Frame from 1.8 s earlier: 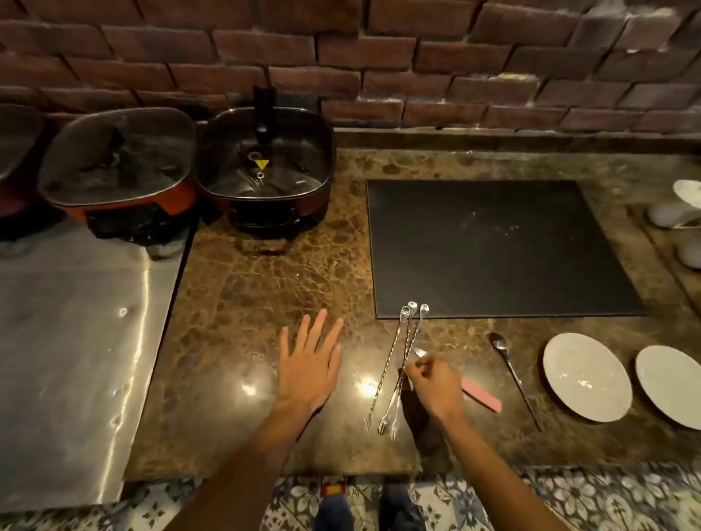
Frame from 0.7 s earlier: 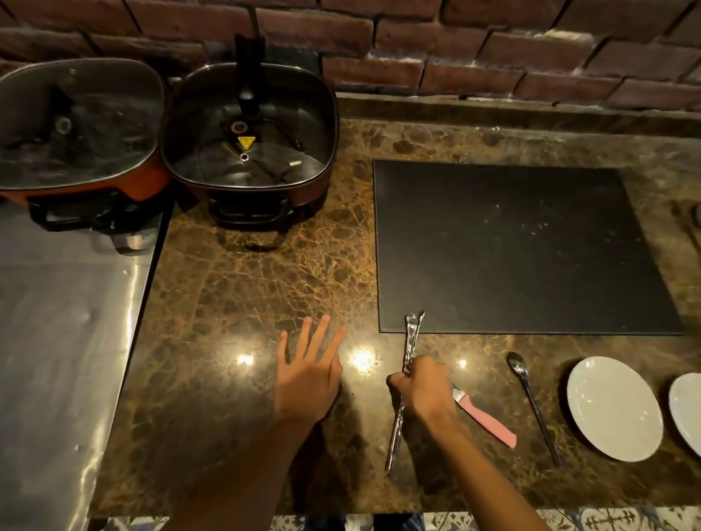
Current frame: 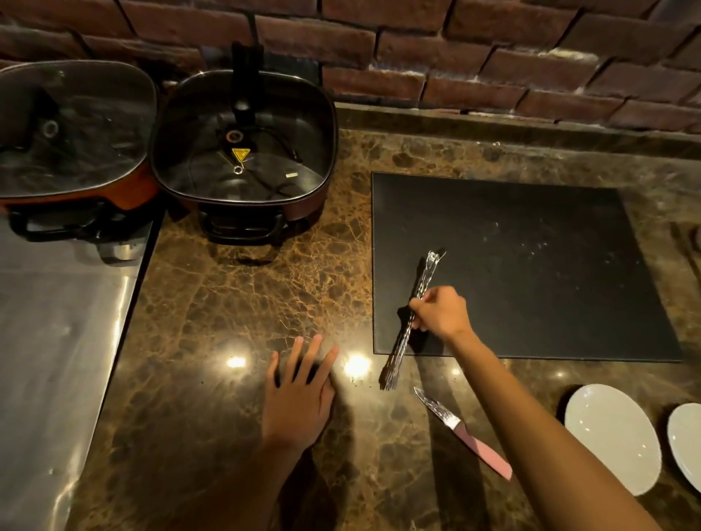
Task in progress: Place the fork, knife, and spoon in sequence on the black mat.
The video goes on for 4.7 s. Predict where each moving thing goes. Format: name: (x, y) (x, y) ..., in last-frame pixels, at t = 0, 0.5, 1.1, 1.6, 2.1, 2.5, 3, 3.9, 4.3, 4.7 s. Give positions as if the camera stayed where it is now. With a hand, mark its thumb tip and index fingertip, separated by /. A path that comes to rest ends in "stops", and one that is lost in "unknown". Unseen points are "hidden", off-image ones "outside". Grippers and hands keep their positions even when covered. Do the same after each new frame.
long twisted metal fork: (411, 317) (405, 295) (406, 286) stops
long twisted metal fork: (412, 320) (409, 298) stops
long twisted metal fork: (413, 320) (411, 299) stops
pink-handled knife: (462, 432) (462, 432) (462, 432) (463, 438) (471, 365) (472, 295) stops
metal spoon: (530, 432) (530, 432) (530, 432) (530, 432) (530, 432) (530, 432) (530, 432) (525, 436) (523, 359) (511, 301)
left hand: (326, 384)/(329, 347) (324, 383)/(329, 346) (325, 383)/(328, 350) (345, 359)/(341, 326) stops
right hand: (415, 305)/(418, 315) (424, 282)/(421, 295) (446, 400)/(456, 396) (466, 453)/(463, 435) (472, 384)/(479, 359) (468, 301)/(485, 290) (496, 311)/(502, 307) (512, 430)/(518, 437) (526, 352)/(531, 367) (511, 296)/(507, 298)

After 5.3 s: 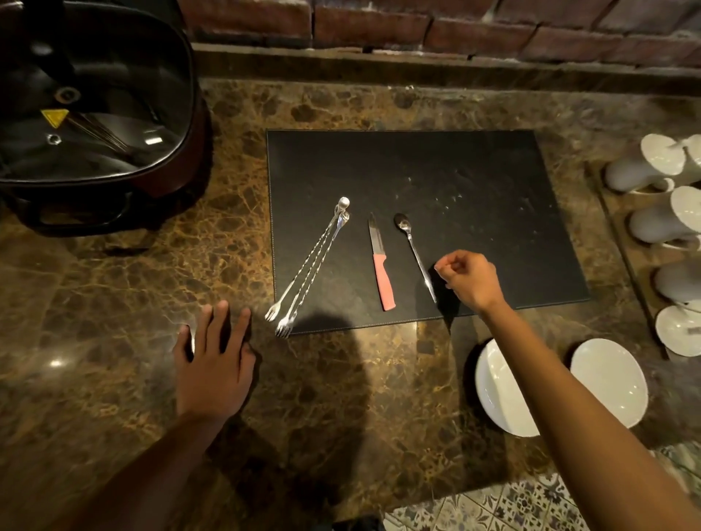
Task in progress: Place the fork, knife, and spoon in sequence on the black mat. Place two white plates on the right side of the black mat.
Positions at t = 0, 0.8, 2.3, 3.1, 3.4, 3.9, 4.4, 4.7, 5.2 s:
small white plate: (518, 385) (518, 385) (490, 217) (487, 189) stops
small white plate: (609, 383) (609, 383) (609, 383) (609, 383) (609, 383) (590, 381) (513, 275) (495, 267) (492, 264)
left hand: (241, 345)/(237, 310) (366, 362)/(373, 329) (411, 366)/(409, 335) stops
right hand: (442, 268)/(439, 270) (504, 337)/(503, 336) (526, 228)/(521, 237) (551, 269)/(545, 260) (595, 347)/(588, 342) (589, 344)/(580, 345) (547, 271)/(547, 270) (529, 264)/(531, 264) (531, 260)/(533, 262)

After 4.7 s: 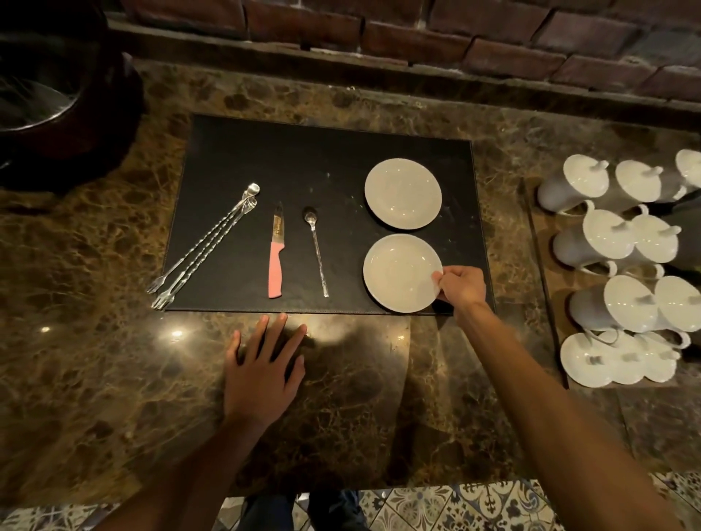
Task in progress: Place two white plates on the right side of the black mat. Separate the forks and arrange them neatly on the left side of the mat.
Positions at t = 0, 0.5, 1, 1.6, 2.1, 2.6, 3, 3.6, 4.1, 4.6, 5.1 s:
long twisted metal fork: (205, 238) (205, 238) (205, 238) (205, 238) (205, 238) (205, 238) (205, 238) (205, 238) (205, 238) (201, 235) (187, 243)
long twisted metal fork: (208, 254) (208, 254) (208, 254) (208, 254) (208, 254) (210, 253) (239, 256) (243, 247) stops
left hand: (296, 357)/(296, 325) (294, 356)/(296, 328) (243, 350)/(248, 322) (67, 309)/(82, 279) (90, 275)/(101, 248) stops
right hand: (436, 274)/(435, 273) (431, 268)/(437, 271) (393, 298)/(406, 290) (223, 296)/(222, 297) (217, 251)/(218, 256) (218, 235)/(222, 251) (239, 236)/(245, 245) (247, 229)/(248, 238) (207, 217)/(214, 223) (198, 218)/(208, 224) (184, 230)/(189, 239)

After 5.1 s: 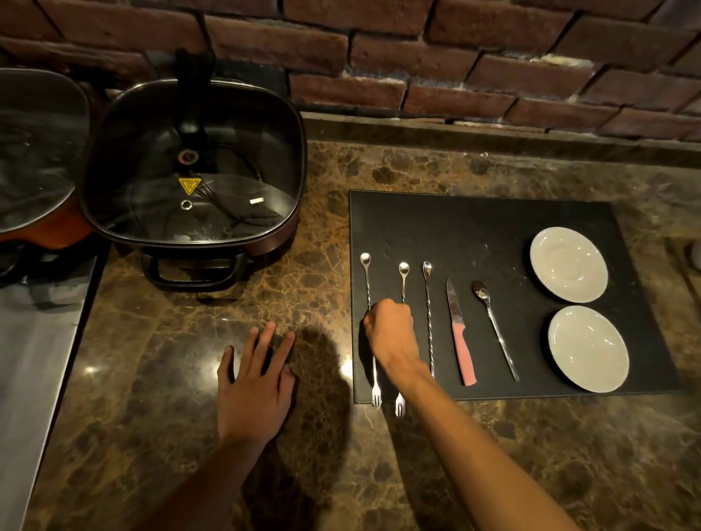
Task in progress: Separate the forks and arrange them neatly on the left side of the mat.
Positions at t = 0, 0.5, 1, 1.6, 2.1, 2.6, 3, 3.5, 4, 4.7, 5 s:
long twisted metal fork: (402, 337) (402, 337) (402, 337) (403, 334) (398, 323) stops
long twisted metal fork: (430, 331) (430, 331) (430, 331) (430, 331) (430, 331) (430, 331) (431, 331) (429, 324) (424, 317) stops
right hand: (375, 317)/(374, 324) (374, 317)/(378, 321) (383, 308)/(382, 315) (407, 329)/(405, 327) (401, 318)/(402, 315) (412, 308)/(412, 312) (431, 320)/(433, 322) (428, 317)/(430, 318) (426, 305)/(426, 314) (456, 300)/(448, 303) (451, 330)/(468, 336)

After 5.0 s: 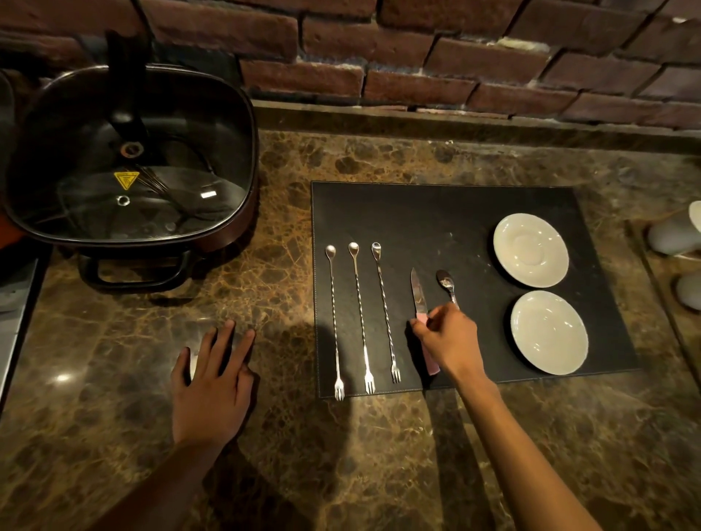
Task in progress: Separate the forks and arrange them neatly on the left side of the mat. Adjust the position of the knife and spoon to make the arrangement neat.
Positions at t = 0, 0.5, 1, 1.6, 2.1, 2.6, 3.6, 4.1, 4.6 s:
metal spoon: (460, 315) (460, 315) (459, 314) (460, 317) (461, 315) (469, 307) (467, 299) stops
left hand: (241, 369)/(243, 334) (243, 367)/(243, 334) (262, 343)/(260, 311) (303, 311)/(300, 281) stops
right hand: (414, 320)/(431, 325) (418, 323)/(429, 328) (444, 314)/(451, 319) (459, 323)/(465, 322) (463, 318)/(464, 322) (470, 311)/(476, 319) (422, 313)/(432, 306) (421, 321)/(427, 313) (426, 317)/(433, 313)

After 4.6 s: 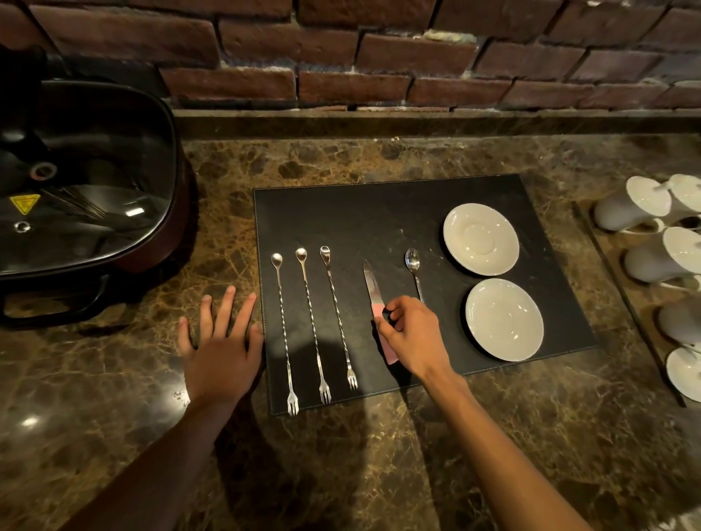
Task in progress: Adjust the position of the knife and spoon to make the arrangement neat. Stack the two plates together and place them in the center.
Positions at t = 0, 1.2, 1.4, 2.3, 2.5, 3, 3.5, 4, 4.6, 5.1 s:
pink-handled knife: (380, 311) (360, 305) stops
small white plate: (481, 239) (481, 239) (481, 239) (481, 239) (481, 239) (481, 239) (481, 239) (482, 242) (496, 265) (497, 285)
small white plate: (504, 320) (504, 320) (504, 320) (508, 310) (509, 278) (487, 244) (482, 235) (481, 236) (497, 259) (497, 279)
left hand: (249, 325)/(246, 294) (491, 324)/(485, 329) (499, 320)/(486, 327) (479, 317)/(479, 312) (477, 283)/(479, 278) (455, 249)/(451, 245) (451, 240)/(445, 238) (455, 241)/(450, 239) (469, 266)/(465, 259) (470, 287)/(465, 280)
right hand: (378, 317)/(385, 312) (573, 305)/(564, 304) (565, 300)/(558, 305) (539, 303)/(534, 302) (541, 269)/(536, 269) (516, 238)/(515, 239) (510, 230)/(511, 232) (512, 230)/(504, 233) (528, 254)/(518, 253) (526, 274)/(519, 274)

